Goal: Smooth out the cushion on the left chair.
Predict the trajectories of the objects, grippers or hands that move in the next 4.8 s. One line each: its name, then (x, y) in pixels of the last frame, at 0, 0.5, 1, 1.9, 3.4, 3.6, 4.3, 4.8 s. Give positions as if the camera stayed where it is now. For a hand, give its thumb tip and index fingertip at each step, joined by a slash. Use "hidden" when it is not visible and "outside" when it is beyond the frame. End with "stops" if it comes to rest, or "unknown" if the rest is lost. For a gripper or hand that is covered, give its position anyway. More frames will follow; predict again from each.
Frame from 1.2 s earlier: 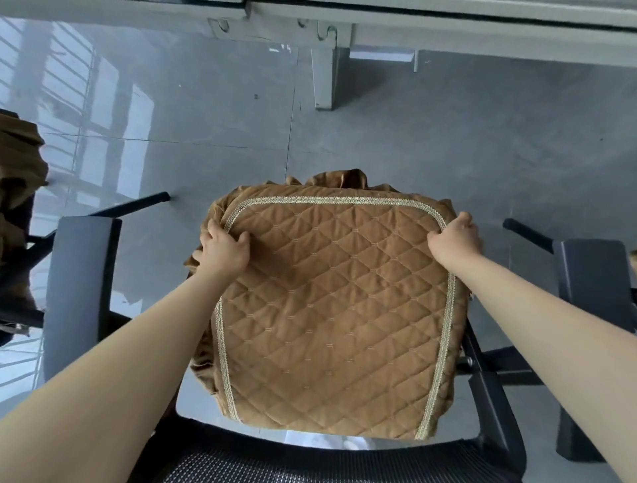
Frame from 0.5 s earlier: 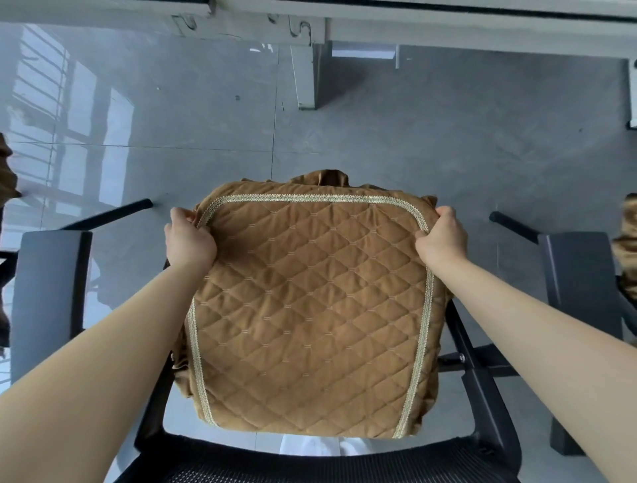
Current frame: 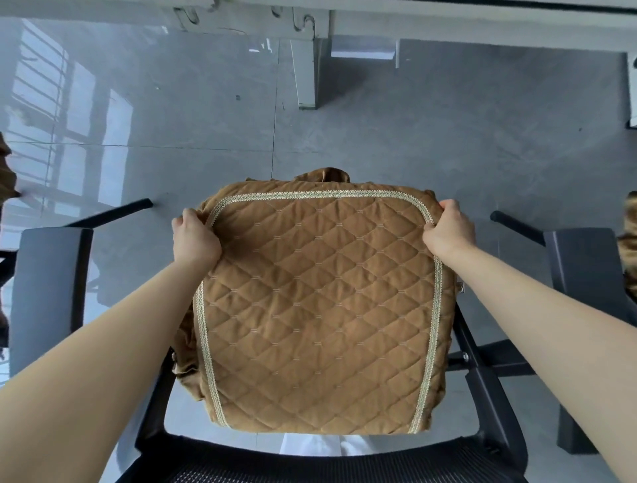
brown quilted seat cushion: (320, 307) (312, 308) (317, 302) (337, 243) stops
brown quilted seat cushion: (6, 177) (6, 177) (6, 177) (6, 177) (6, 177) (6, 177) outside outside
left hand: (200, 229)/(195, 219) (196, 227)/(190, 207) (241, 299)/(210, 269) unknown
right hand: (431, 224)/(443, 207) (425, 230)/(439, 200) (413, 284)/(432, 244) unknown

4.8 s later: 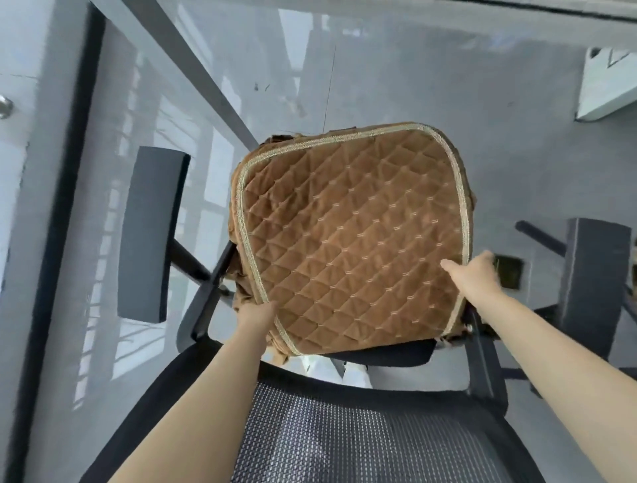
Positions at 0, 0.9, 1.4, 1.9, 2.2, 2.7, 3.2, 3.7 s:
brown quilted seat cushion: (353, 239) (352, 251) (348, 265) (344, 271) (344, 274) (347, 277) (348, 273) (351, 268)
left hand: (280, 305)/(261, 307) (246, 286)/(230, 274) (250, 311)/(228, 294) (253, 237)/(233, 216) (263, 176)/(247, 170) (268, 166)/(254, 165) (261, 162)/(251, 160) (299, 232)/(276, 203)
right hand: (444, 260)/(486, 255) (446, 300)/(470, 292) (450, 327)/(459, 320) (460, 232)/(485, 225) (455, 197)/(477, 196) (461, 197)/(480, 185) (457, 201)/(482, 180) (442, 250)/(459, 221)

